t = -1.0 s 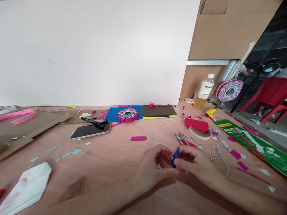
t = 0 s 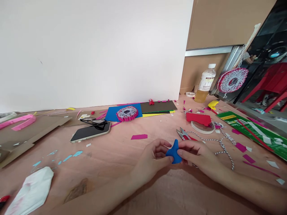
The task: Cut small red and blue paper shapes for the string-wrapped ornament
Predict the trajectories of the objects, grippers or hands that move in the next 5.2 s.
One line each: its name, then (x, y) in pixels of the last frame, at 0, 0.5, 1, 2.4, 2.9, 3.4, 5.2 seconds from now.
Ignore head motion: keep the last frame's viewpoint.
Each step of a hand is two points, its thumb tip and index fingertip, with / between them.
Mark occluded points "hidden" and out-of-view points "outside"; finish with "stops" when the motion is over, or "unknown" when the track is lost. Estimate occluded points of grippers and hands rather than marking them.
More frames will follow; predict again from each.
blue vase-shaped paper cutout: (174, 153) (161, 140) (165, 146) (173, 154) (173, 159) (170, 158) (171, 143)
red vase-shaped paper cutout: (192, 139) (192, 139) (192, 139) (174, 146) (173, 149) (173, 149) (184, 141)
pink-handled thread snips: (185, 136) (185, 136) (194, 129) (200, 131) stops
left hand: (176, 160)/(173, 149) (164, 143)/(164, 146) (170, 149)/(168, 150) (177, 150)/(181, 147) (176, 152)/(181, 145) (172, 148)/(176, 145) (171, 146)/(168, 144)
right hand: (176, 150)/(172, 150) (184, 141)/(181, 138) (189, 130)/(186, 126) (175, 147)/(175, 145) (175, 151)/(174, 146) (174, 151)/(174, 151) (192, 140)/(203, 153)

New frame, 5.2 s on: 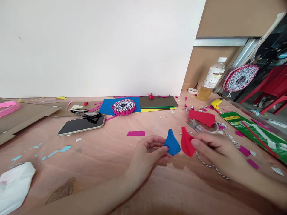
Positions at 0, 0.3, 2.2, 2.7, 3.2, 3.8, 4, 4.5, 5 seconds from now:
blue vase-shaped paper cutout: (172, 144) (172, 145) (183, 150) (184, 152) (183, 150) (183, 155) (185, 156) stops
red vase-shaped paper cutout: (187, 143) (178, 149) (179, 154) (180, 155) (179, 154) (178, 157) (180, 158) stops
left hand: (172, 147)/(168, 144) (175, 152)/(171, 149) (181, 157)/(178, 155) (183, 158)/(180, 156) (181, 158)/(178, 154) (181, 160)/(181, 158) (183, 161)/(180, 158) (181, 161)/(181, 160) (180, 163)/(182, 160)
right hand: (198, 143)/(209, 158) (181, 146)/(193, 160) unknown

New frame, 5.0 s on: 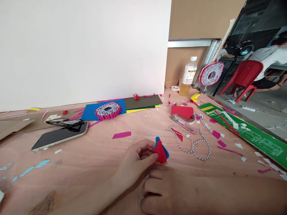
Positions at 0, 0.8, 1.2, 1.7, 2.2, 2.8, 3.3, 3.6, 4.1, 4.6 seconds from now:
blue vase-shaped paper cutout: (164, 150) (163, 147) (162, 147) (164, 151) (164, 152) (164, 153) (169, 160) stops
red vase-shaped paper cutout: (160, 153) (159, 151) (158, 151) (159, 155) (160, 156) (160, 157) (164, 163) stops
left hand: (160, 156)/(161, 154) (159, 153)/(159, 151) (159, 154)/(158, 151) (158, 159)/(158, 155) (158, 161)/(159, 155) (158, 160)/(160, 156) (159, 167)/(166, 164) (158, 167)/(164, 166) (158, 166)/(164, 163) (159, 167)/(164, 163)
right hand: (144, 213)/(146, 208) (144, 212)/(144, 209) (148, 205)/(144, 203) (146, 100)/(146, 97) (144, 100)/(144, 98) (141, 108)/(139, 105) (143, 116)/(139, 117) (144, 135)/(146, 132) (159, 147)/(163, 147) (154, 95)/(152, 102)

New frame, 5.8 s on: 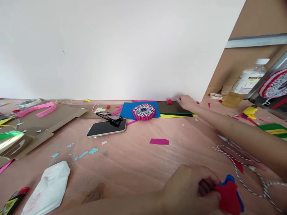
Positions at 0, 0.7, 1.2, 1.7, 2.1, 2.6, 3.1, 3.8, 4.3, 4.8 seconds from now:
blue vase-shaped paper cutout: (238, 193) (232, 187) (231, 186) (231, 186) (232, 187) (231, 187) (212, 158) (221, 152) stops
red vase-shaped paper cutout: (229, 198) (229, 194) (229, 193) (229, 193) (230, 194) (228, 194) (216, 178) (207, 167) (211, 178) (212, 180)
pink-handled thread snips: (240, 152) (240, 152) (240, 152) (240, 152) (240, 152) (240, 152) (233, 137) (259, 131) (261, 137) (258, 146)
left hand: (217, 200)/(230, 196) (225, 196)/(233, 194) (226, 197)/(232, 197) (223, 197)/(231, 197) (223, 196)/(232, 198) (223, 196)/(232, 197) (212, 181)/(209, 153) (208, 171)/(199, 143) (210, 170)/(203, 152) (213, 172)/(210, 164)
right hand: (175, 102)/(177, 101) (183, 127)/(179, 125) (184, 129)/(180, 128) (185, 127)/(175, 125) (175, 122)/(183, 125) (178, 120)/(188, 124) (231, 140)/(240, 143) (256, 134)/(250, 131) (250, 135)/(245, 130) (240, 142)/(240, 138)

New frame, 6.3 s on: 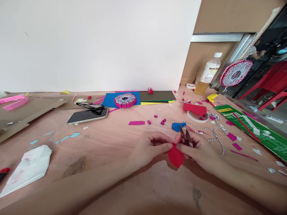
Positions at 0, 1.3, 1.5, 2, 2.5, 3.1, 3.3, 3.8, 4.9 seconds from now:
red vase-shaped paper cutout: (176, 156) (176, 158) (175, 157) (175, 157) (175, 158) (178, 159) (178, 161) (169, 142) (170, 148)
pink-handled thread snips: (187, 141) (185, 143) (184, 142) (184, 142) (184, 142) (184, 144) (184, 145) (196, 137) (186, 158)
left hand: (174, 146)/(175, 145) (173, 147)/(179, 145) (172, 146)/(179, 145) (171, 146)/(178, 145) (172, 146)/(169, 140) (174, 149)/(166, 139) (175, 150)/(163, 140) (169, 139)/(167, 135) (172, 141)/(175, 147)
right hand: (177, 145)/(177, 146) (174, 146)/(173, 146) (173, 145)/(172, 147) (174, 145)/(173, 148) (175, 146)/(174, 150) (175, 148)/(178, 153) (176, 149)/(179, 154) (189, 131)/(183, 141) (172, 150)/(179, 175)

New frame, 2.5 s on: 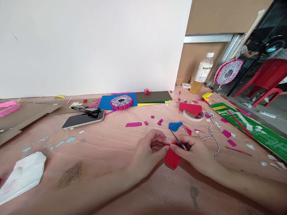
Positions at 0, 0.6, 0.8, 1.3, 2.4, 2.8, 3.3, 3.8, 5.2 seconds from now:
red vase-shaped paper cutout: (172, 158) (175, 159) (175, 161) (166, 142) (166, 148) (167, 153) (169, 155) (169, 154) (169, 152)
pink-handled thread snips: (180, 142) (180, 144) (180, 144) (191, 137) (183, 158) (184, 157) (184, 157) (184, 156) (183, 155)
left hand: (169, 147)/(165, 140) (170, 149)/(162, 140) (171, 150)/(160, 141) (165, 139)/(163, 136) (168, 142)/(171, 147) (169, 148)/(170, 152) (171, 151)/(170, 153) (172, 151)/(179, 160) (172, 151)/(179, 154)
right hand: (171, 146)/(171, 151) (171, 148)/(174, 153) (173, 149)/(176, 154) (184, 130)/(179, 141) (169, 150)/(176, 175) (171, 154)/(183, 178) (172, 154)/(183, 180) (172, 153)/(183, 177) (172, 152)/(183, 175)

